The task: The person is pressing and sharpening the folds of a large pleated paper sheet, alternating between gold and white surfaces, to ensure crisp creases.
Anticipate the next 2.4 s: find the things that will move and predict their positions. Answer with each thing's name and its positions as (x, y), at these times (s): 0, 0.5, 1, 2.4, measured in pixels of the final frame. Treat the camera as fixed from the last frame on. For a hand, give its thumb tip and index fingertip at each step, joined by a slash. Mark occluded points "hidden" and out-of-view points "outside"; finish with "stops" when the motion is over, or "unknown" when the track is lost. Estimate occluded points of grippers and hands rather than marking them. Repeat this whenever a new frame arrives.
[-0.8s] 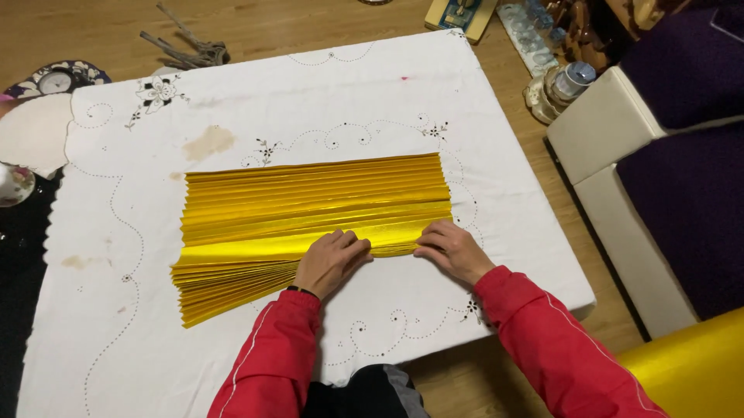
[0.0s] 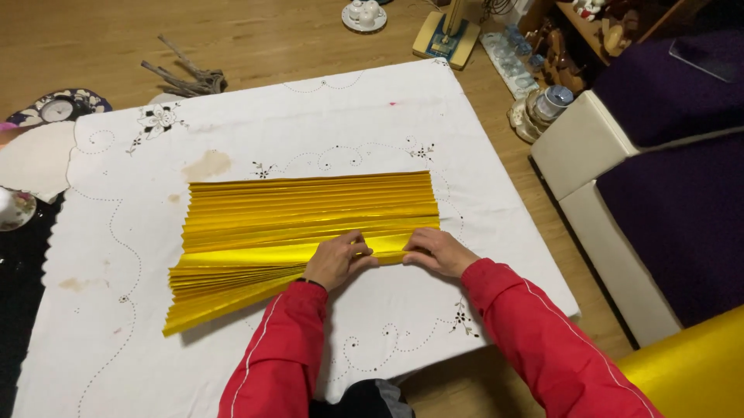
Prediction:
left hand: (381, 262)/(367, 259) (382, 263)/(366, 259) (302, 291)/(296, 276) (241, 302)/(219, 298)
right hand: (401, 260)/(408, 255) (400, 260)/(406, 256) (371, 267)/(369, 262) (260, 296)/(270, 274)

